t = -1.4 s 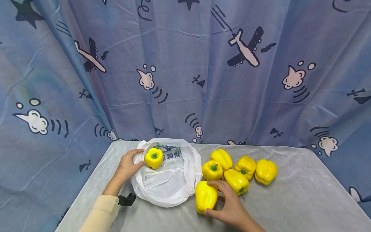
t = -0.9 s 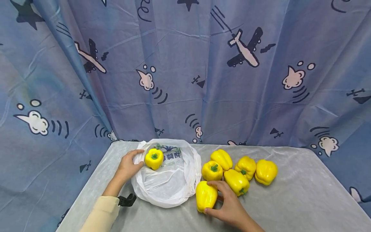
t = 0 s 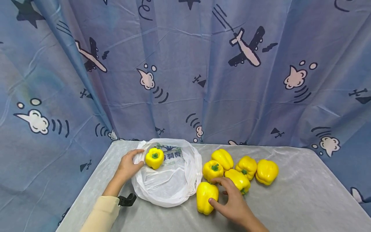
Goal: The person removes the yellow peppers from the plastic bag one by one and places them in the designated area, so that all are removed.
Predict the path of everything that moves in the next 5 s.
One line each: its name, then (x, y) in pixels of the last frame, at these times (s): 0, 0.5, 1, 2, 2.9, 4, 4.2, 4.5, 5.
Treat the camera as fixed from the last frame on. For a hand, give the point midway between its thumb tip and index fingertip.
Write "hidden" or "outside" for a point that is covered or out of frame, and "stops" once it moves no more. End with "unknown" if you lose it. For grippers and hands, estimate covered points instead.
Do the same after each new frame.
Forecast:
right hand: (216, 189) (214, 176) (202, 164) (173, 147) (163, 151) (160, 155) (160, 155) (160, 156) (164, 158)

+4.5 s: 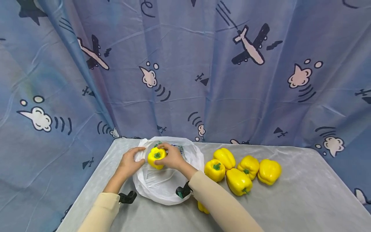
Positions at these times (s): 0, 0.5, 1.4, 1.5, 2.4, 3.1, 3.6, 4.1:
yellow bell pepper: (157, 159) (160, 160) (186, 164) (188, 164) (225, 180) (233, 195) (232, 203) (231, 203)
right hand: (162, 154) (166, 156) (192, 161) (195, 162) (231, 177) (238, 191) (237, 199) (236, 200)

